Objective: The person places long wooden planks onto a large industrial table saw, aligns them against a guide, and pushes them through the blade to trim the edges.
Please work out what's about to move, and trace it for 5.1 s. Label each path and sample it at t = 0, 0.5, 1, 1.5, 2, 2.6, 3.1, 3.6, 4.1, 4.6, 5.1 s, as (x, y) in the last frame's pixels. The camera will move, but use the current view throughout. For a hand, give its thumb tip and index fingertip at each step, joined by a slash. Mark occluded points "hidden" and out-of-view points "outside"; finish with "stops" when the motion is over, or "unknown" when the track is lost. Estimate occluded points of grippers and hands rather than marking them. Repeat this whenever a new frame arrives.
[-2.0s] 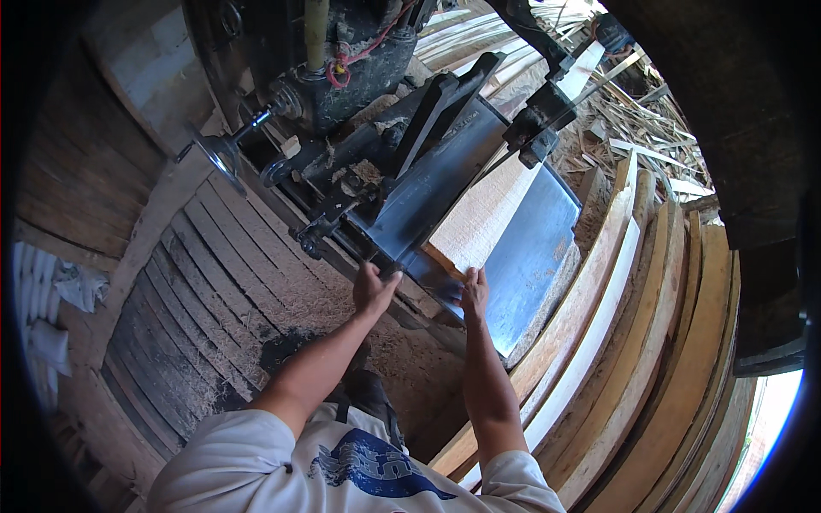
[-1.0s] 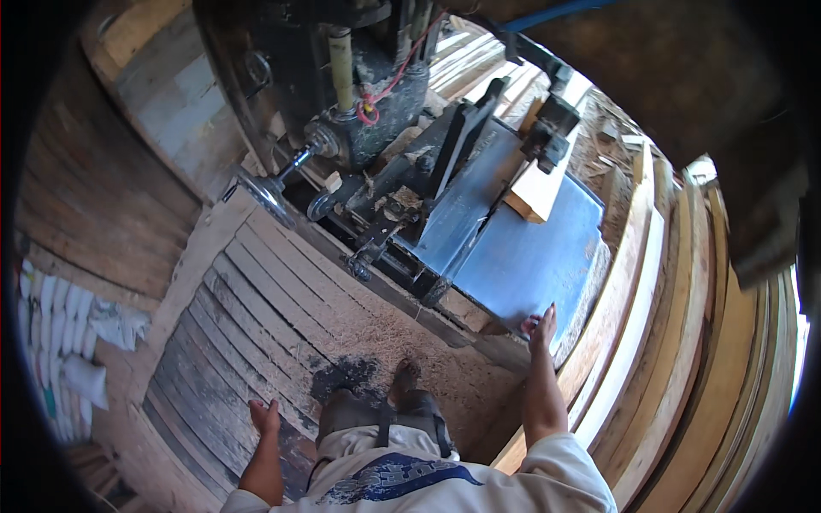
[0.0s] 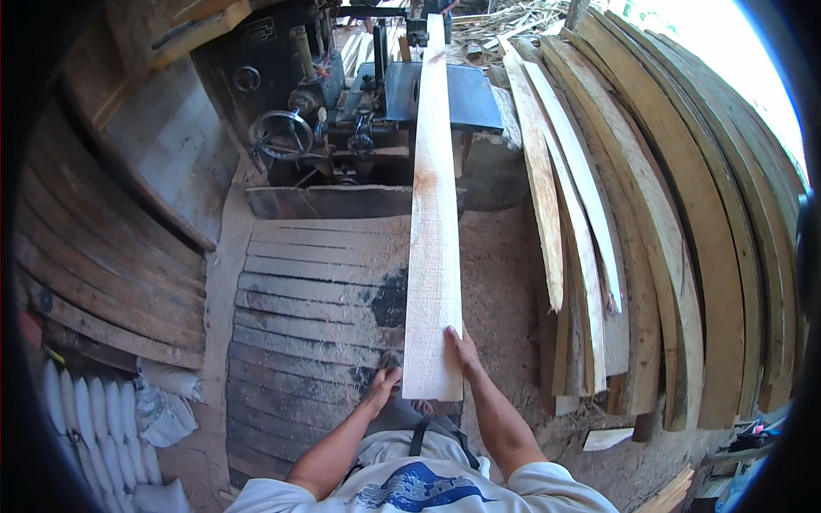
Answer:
wide pale plank with a brown knot: (434, 173) (396, 463) outside hidden hidden hidden outside outside outside (336, 420) (357, 262)
left hand: (397, 371)/(398, 376) outside outside outside outside outside outside outside outside outside (389, 476)/(383, 463)
right hand: (449, 328)/(454, 318) outside/(443, 508) outside outside outside outside outside outside outside (407, 457)/(409, 441) (416, 359)/(417, 352)

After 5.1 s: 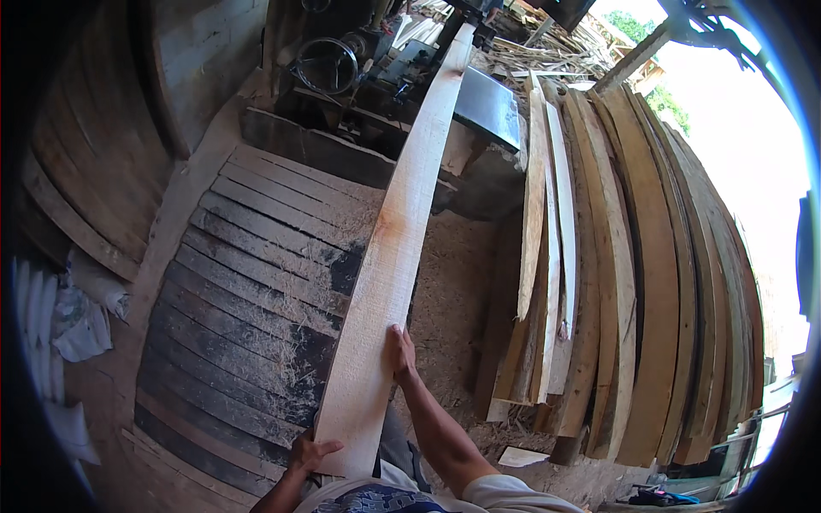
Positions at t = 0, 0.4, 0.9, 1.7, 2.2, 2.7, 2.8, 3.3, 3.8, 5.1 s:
wide pale plank with a brown knot: (404, 205) (419, 138) (438, 97) (452, 54) (516, 33) (516, 33) (516, 33) hidden hidden hidden
left hand: (339, 447)/(330, 432) (353, 371)/(338, 363) (390, 250)/(378, 250) (410, 117)/(404, 129) (397, 209)/(380, 216) (409, 228)/(392, 229) (425, 250)/(412, 248) (421, 266)/(405, 259) (499, 294)/(485, 292) (462, 260)/(444, 265)
right hand: (396, 327)/(391, 321) (411, 253)/(405, 253) (432, 177)/(431, 182) (438, 146)/(441, 148) (419, 192)/(421, 192) (451, 365)/(453, 367) (444, 364)/(445, 367) (435, 381)/(432, 383) (503, 378)/(498, 382) (498, 317)/(489, 332)

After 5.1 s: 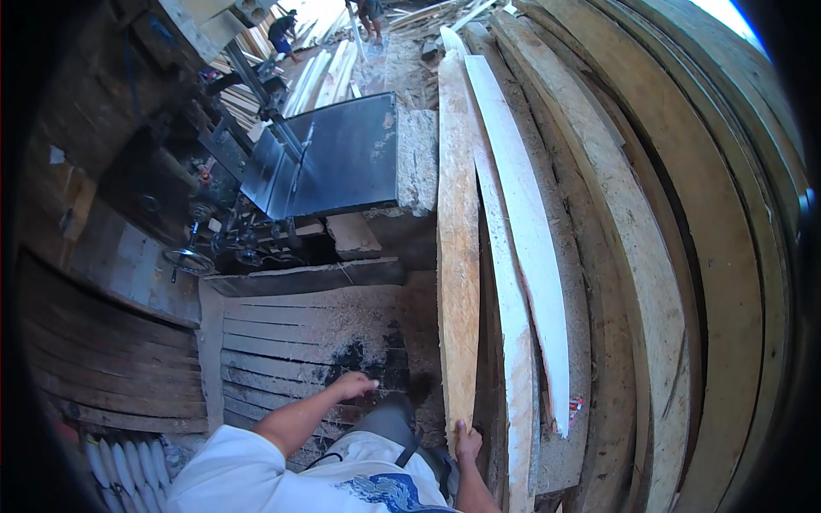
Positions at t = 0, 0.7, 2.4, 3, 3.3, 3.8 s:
thin tan plank: (458, 231) (409, 263) outside outside (299, 497) (309, 444)
left hand: (379, 385)/(368, 390) (409, 283)/(434, 293) outside outside outside outside
right hand: (460, 424)/(462, 434) outside outside outside outside outside/(349, 512)

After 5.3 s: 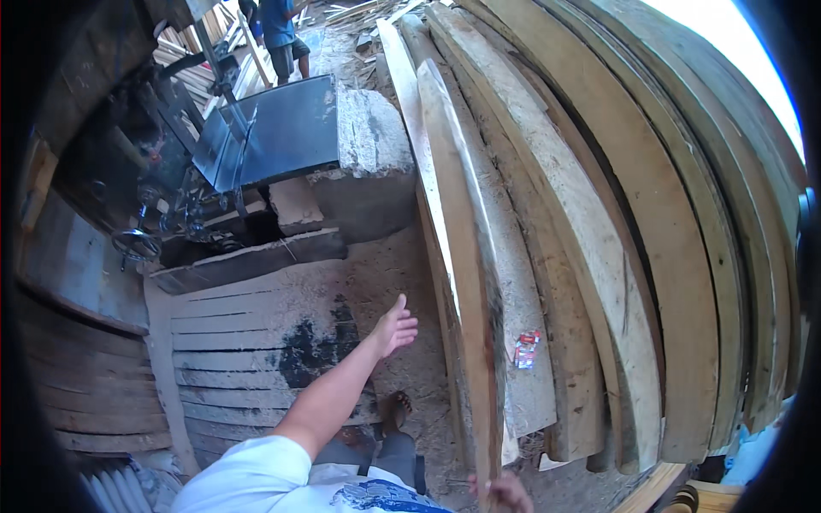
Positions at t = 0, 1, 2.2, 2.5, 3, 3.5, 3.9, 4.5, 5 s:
thick tapered pale plank: (468, 250) (300, 265) (229, 487) (216, 454) (192, 326) (202, 209) (234, 125) (228, 90) (228, 90)
black fence adjustment knob: (196, 231) (196, 231) (196, 231) (196, 231) (196, 231) (196, 231) (201, 225) (206, 230) (230, 234)
left hand: (405, 300)/(412, 317) (329, 408)/(338, 409) outside outside (266, 481)/(286, 496) (233, 324)/(247, 340) (217, 219)/(217, 230) (203, 224)/(204, 228) (230, 236)/(231, 240)
right hand: (485, 485)/(477, 478) (342, 441)/(351, 443) outside (273, 495)/(288, 480) (255, 418)/(270, 401) (235, 354)/(242, 359) (238, 221)/(243, 223) (329, 417)/(334, 423) (300, 244)/(314, 228)

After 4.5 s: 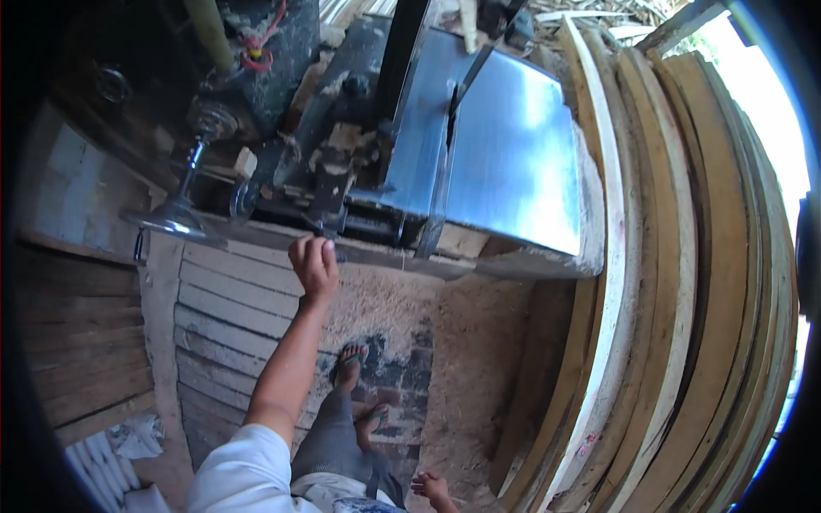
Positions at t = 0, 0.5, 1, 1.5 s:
thick tapered pale plank: (468, 19) (468, 19) (520, 224) (522, 233)
black fence adjustment knob: (326, 253) (356, 257) stops
left hand: (320, 240)/(319, 244) (357, 262)/(354, 268) (332, 244)/(334, 248) (334, 241)/(352, 240)
right hand: (419, 475)/(417, 477) (516, 366)/(541, 354) (469, 380)/(520, 356) (467, 392)/(515, 361)

